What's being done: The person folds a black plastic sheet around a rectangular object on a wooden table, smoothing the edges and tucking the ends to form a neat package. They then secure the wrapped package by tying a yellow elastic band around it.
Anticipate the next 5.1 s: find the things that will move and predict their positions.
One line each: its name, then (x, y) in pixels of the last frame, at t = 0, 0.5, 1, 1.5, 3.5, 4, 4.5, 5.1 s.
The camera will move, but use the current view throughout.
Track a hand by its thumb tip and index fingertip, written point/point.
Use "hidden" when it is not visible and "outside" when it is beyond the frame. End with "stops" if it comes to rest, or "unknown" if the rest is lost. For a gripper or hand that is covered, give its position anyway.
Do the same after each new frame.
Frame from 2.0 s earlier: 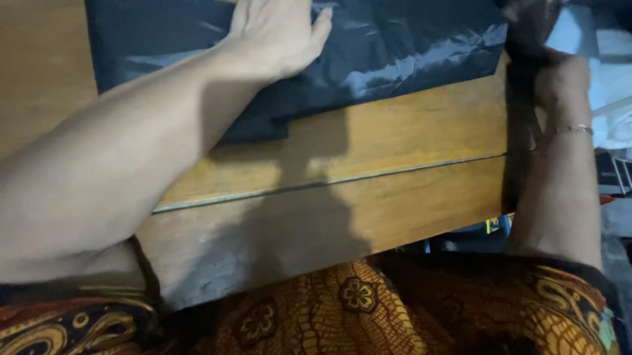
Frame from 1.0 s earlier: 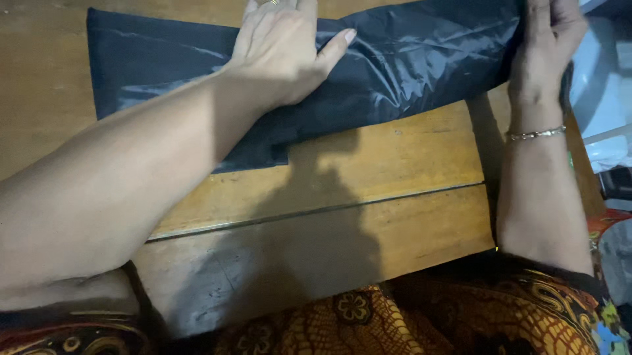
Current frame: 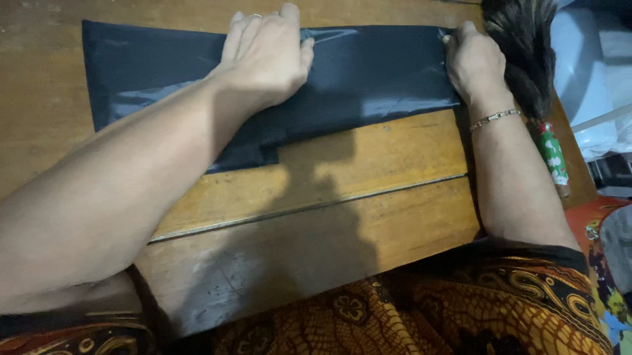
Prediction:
black folded plastic sheet: (294, 93) (299, 86) (297, 90) (298, 85) (305, 81) (301, 83) (306, 81) (315, 76)
left hand: (313, 48)/(292, 38) (304, 48)/(299, 42) (297, 54)/(297, 53) (290, 55)/(295, 53) (269, 182)/(231, 6) (246, 94)/(238, 59) (305, 141)/(260, 56) (320, 126)/(303, 81)
right hand: (448, 43)/(462, 48) (447, 22)/(459, 4) (392, 49)/(408, 23) (421, 38)/(452, 9) (351, 85)/(346, 44) (348, 93)/(345, 47) (347, 93)/(346, 47) (390, 66)/(394, 28)

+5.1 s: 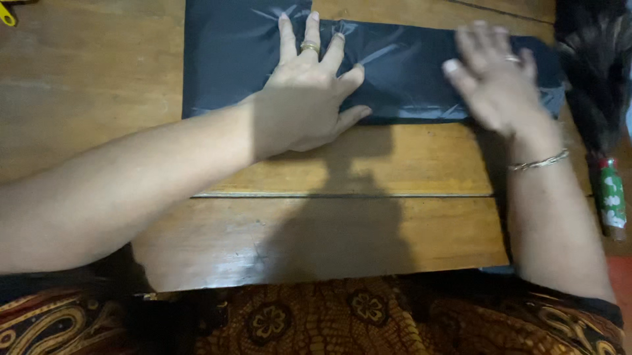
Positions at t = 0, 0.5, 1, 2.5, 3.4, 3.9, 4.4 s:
black folded plastic sheet: (373, 71) (367, 84) (346, 116) (364, 123) (367, 117) stops
left hand: (371, 119)/(362, 73) (379, 145)/(353, 95) (381, 180)/(329, 103) (343, 146)/(384, 108) (347, 152)/(390, 115) stops
right hand: (452, 71)/(462, 34) (387, 129)/(397, 73) (441, 78)/(454, 40) (481, 44)/(482, 42) (455, 54)/(509, 14) (445, 60)/(522, 17) (467, 42)/(490, 20)

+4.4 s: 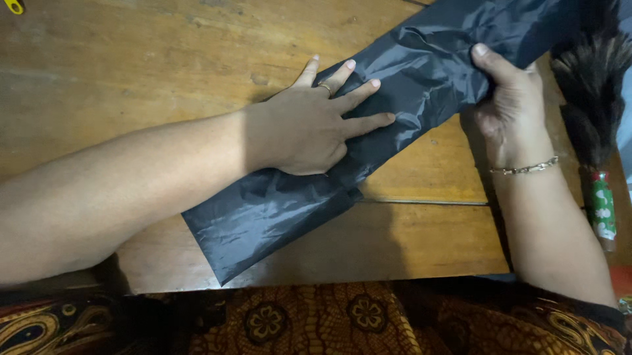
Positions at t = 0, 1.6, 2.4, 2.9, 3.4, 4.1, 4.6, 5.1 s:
black folded plastic sheet: (375, 120) (359, 134) (343, 116) (338, 90) (361, 130) (372, 133) (371, 131) (376, 136)
left hand: (353, 153)/(396, 120) (379, 127)/(379, 104) (228, 88)/(365, 104) (254, 162)/(270, 84) (298, 86)/(336, 67) (291, 206)/(337, 167) (308, 274)/(367, 183) (347, 202)/(384, 200)
right hand: (475, 55)/(497, 35) (514, 69)/(533, 65) (507, 114)/(535, 121) (501, 125)/(509, 83) (440, 240)/(439, 243) (471, 230)/(391, 178) (431, 219)/(393, 186) (432, 251)/(404, 197)

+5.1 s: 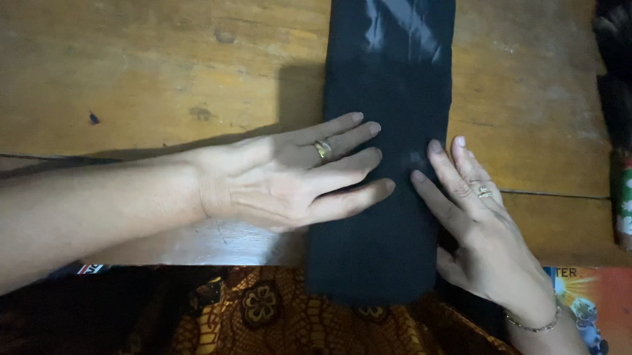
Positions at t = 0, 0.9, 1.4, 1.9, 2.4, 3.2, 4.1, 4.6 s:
black folded plastic sheet: (387, 113) (380, 121) (378, 124) (375, 123) (379, 98) (328, 88) (345, 56) (340, 49)
left hand: (348, 188)/(390, 188) (342, 206)/(351, 208) (332, 194)/(333, 200) (317, 209)/(322, 202) (342, 164)/(311, 176) (323, 136)/(283, 164) (344, 107)/(327, 96) (370, 147)/(363, 82)
right hand: (443, 243)/(416, 184) (444, 242)/(388, 207) (389, 276)/(389, 205) (387, 302)/(388, 208) (448, 177)/(462, 208) (328, 210)/(333, 99) (321, 148)/(317, 126) outside

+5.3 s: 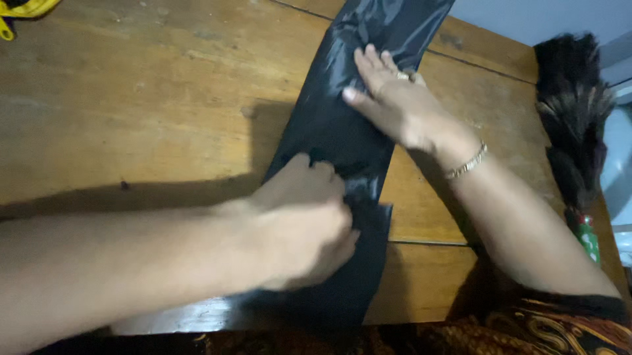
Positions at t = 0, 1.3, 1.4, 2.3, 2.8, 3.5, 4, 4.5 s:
black folded plastic sheet: (336, 153) (331, 156) (330, 155) (313, 213) (313, 221) (318, 228) (330, 228) (359, 186)
left hand: (349, 246)/(315, 246) (349, 245)/(375, 159) (347, 244)/(373, 158) (359, 220)/(364, 125) (361, 218)/(366, 143) (358, 209)/(335, 185) (335, 227)/(333, 213) (319, 196)/(329, 195)
right hand: (348, 98)/(358, 56) (412, 23)/(435, 4) (419, 24)/outside (379, 187)/(377, 158) (390, 186)/(388, 148) outside/(380, 264) (394, 289)/(375, 276) (454, 232)/(452, 224)

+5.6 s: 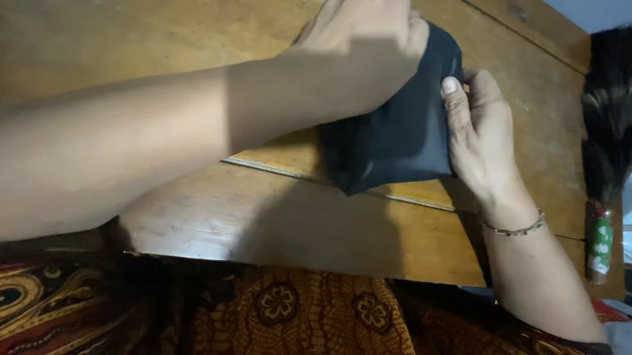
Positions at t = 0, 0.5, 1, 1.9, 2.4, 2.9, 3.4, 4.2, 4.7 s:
black folded plastic sheet: (390, 113) (394, 109) (404, 106) (499, 59) (467, 55) (423, 48) (383, 86) (433, 94) (435, 91)
left hand: (409, 28)/(395, 48) (409, 49)/(356, 23) (442, 92)/(399, 77) (425, 148)/outside (392, 127)/(434, 76) (418, 155)/(429, 136) (346, 15)/(379, 1) (380, 65)/(434, 17) (370, 69)/(378, 50)
right hand: (451, 86)/(452, 92) (453, 84)/(453, 71) (465, 114)/(447, 59) (489, 136)/(603, 51) (479, 121)/(554, 60) (429, 142)/(455, 87) (427, 143)/(431, 95) (426, 191)/(483, 69) (419, 177)/(462, 85)

